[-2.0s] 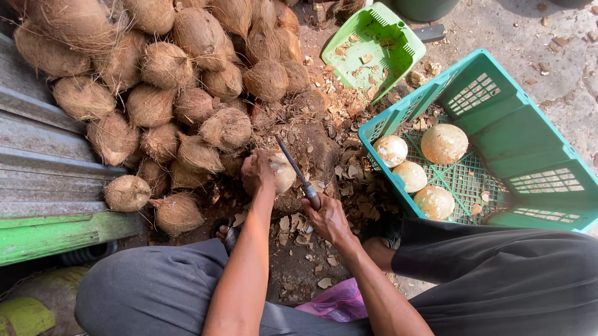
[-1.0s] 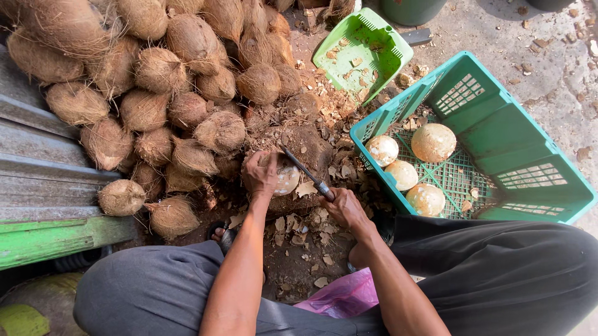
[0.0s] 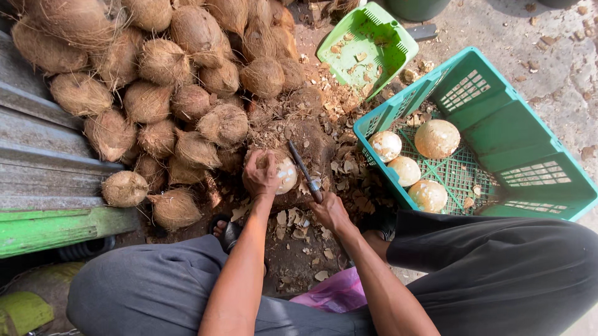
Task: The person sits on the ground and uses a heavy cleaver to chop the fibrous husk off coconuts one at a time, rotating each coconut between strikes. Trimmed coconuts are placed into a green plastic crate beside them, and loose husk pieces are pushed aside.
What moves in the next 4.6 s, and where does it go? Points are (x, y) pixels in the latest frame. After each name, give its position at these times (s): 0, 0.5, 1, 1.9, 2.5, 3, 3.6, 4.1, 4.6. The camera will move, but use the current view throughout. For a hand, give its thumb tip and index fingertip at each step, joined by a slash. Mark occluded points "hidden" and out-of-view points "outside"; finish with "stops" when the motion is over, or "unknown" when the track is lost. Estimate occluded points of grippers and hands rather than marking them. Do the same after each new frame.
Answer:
heavy cleaver with dark handle: (307, 176) (311, 167) (301, 177) (319, 165) (310, 173) (298, 177) (308, 173) (309, 174) (302, 178)
right hand: (312, 201)/(318, 209) (303, 190)/(317, 204) (299, 198)/(314, 211) (311, 187)/(324, 203) (312, 196)/(316, 207) (301, 196)/(313, 208) (310, 197)/(318, 209) (305, 195)/(318, 208) (303, 200)/(313, 214)

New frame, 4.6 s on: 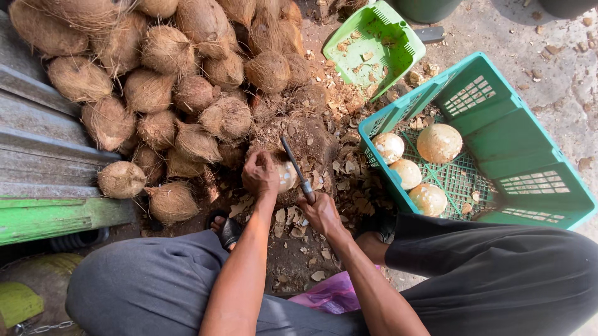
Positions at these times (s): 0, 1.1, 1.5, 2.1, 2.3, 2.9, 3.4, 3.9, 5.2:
heavy cleaver with dark handle: (301, 175) (307, 175) (306, 171) (300, 173) (301, 178) (313, 167) (311, 170) (305, 179) (310, 167)
left hand: (263, 154)/(267, 155) (267, 155)/(269, 160) (286, 151)/(264, 151) (269, 144)/(257, 166) (270, 145)/(246, 164) (277, 149)/(260, 144) (268, 144)/(257, 151) (268, 147)/(255, 152) (254, 153)/(258, 163)
right hand: (301, 198)/(311, 213) (305, 197)/(316, 211) (305, 199)/(308, 205) (302, 196)/(312, 206) (309, 195)/(317, 202) (310, 190)/(322, 200) (303, 194)/(317, 207) (303, 203)/(315, 214) (303, 190)/(316, 203)

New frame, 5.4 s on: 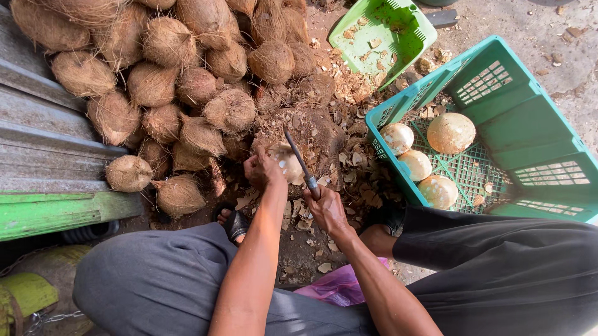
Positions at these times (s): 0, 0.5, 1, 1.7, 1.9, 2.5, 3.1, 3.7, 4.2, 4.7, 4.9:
heavy cleaver with dark handle: (306, 171) (313, 169) (316, 168) (315, 165) (307, 169) (317, 167) (317, 157) (367, 145) (291, 166) (365, 130) (359, 130)
partly trimmed coconut: (279, 165) (280, 163) (278, 160) (280, 162) (281, 161) (283, 162) (277, 161) (278, 161) (236, 157) (282, 157) (279, 156)
left hand: (260, 148)/(263, 159) (266, 143)/(266, 153) (263, 136)/(265, 147) (256, 145)/(264, 158) (259, 148)/(266, 160) (261, 144)/(268, 157) (285, 145)/(257, 149) (285, 139)/(270, 141) (232, 138)/(217, 143) (300, 143)/(277, 134) (282, 133)/(271, 133)
right hand: (304, 189)/(314, 202) (318, 192)/(329, 202) (319, 193)/(334, 201) (319, 188)/(325, 198) (316, 187)/(324, 195) (324, 188)/(325, 197) (315, 182)/(325, 185) (353, 161)/(359, 170) (297, 190)/(309, 193) (351, 149)/(357, 159) (342, 152)/(348, 159)

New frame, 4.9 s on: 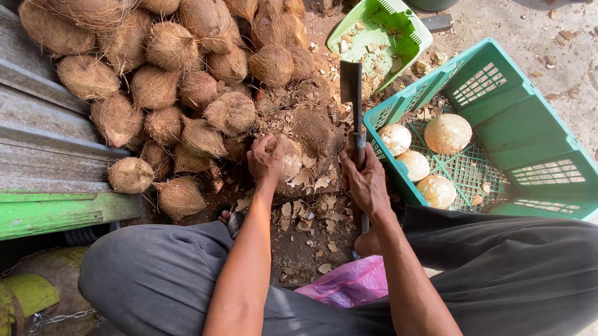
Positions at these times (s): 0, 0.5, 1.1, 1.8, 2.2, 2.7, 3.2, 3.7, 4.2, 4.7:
heavy cleaver with dark handle: (358, 131) (317, 161) (323, 157) (318, 157) (326, 155) (309, 164) (308, 165) stops
left hand: (282, 136)/(271, 136) (267, 135)/(272, 149) (263, 141)/(269, 155) (265, 143)/(266, 155) (262, 143)/(267, 156) (261, 143)/(268, 156) (268, 142)/(269, 155) stops
right hand: (341, 153)/(347, 160) (312, 182)/(322, 194) (308, 183)/(314, 194) (307, 180)/(315, 194) (309, 179)/(320, 197) (303, 191)/(319, 204) stops

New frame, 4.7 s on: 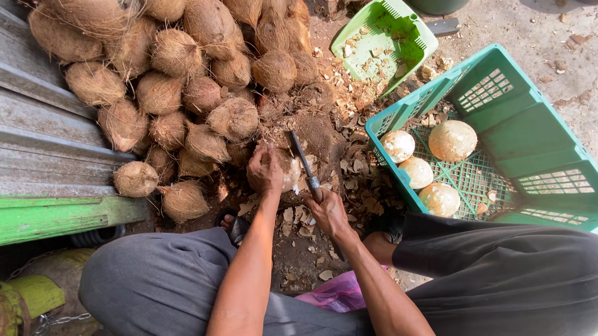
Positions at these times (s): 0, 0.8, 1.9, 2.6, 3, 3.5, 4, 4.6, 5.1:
heavy cleaver with dark handle: (308, 173) (310, 173) (311, 176) (319, 173) (326, 160) (311, 172) stops
left hand: (270, 143)/(271, 155) (272, 150)/(270, 156) (264, 146)/(270, 161) (270, 142)/(263, 157) (288, 152)/(264, 146) (269, 139)/(267, 151) (267, 140)/(268, 151) (270, 144)/(267, 151) (275, 147)/(271, 151)
right hand: (305, 194)/(317, 208) (309, 193)/(316, 204) (314, 198)/(319, 208) (310, 193)/(317, 203) (311, 181)/(321, 193) (308, 195)/(317, 204) (309, 193)/(319, 203) stops

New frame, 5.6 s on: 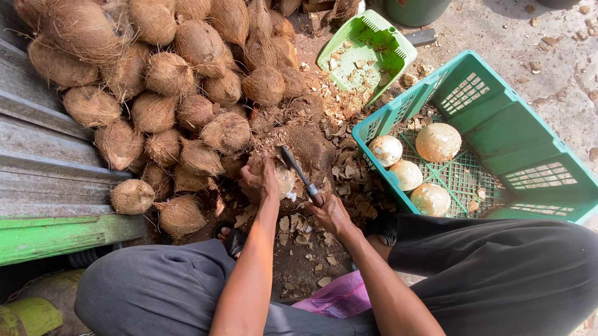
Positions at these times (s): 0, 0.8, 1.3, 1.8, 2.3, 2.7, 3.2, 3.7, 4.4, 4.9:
heavy cleaver with dark handle: (306, 180) (318, 168) (323, 172) (304, 180) (308, 178) (304, 176) (313, 178) (324, 169) (307, 186) (314, 175)
left hand: (266, 153)/(252, 164) (261, 157)/(265, 160) (266, 160)/(269, 165) (266, 164)/(268, 166) (270, 159)/(271, 162) (265, 164)/(266, 165) stops
right hand: (305, 204)/(323, 211) (307, 195)/(317, 210) (306, 193)/(318, 209) (303, 200)/(315, 213) (309, 197)/(319, 209) (304, 198)/(315, 212) (312, 201)/(321, 212) (315, 195)/(327, 208) (307, 204)/(317, 214) (311, 195)/(318, 207)

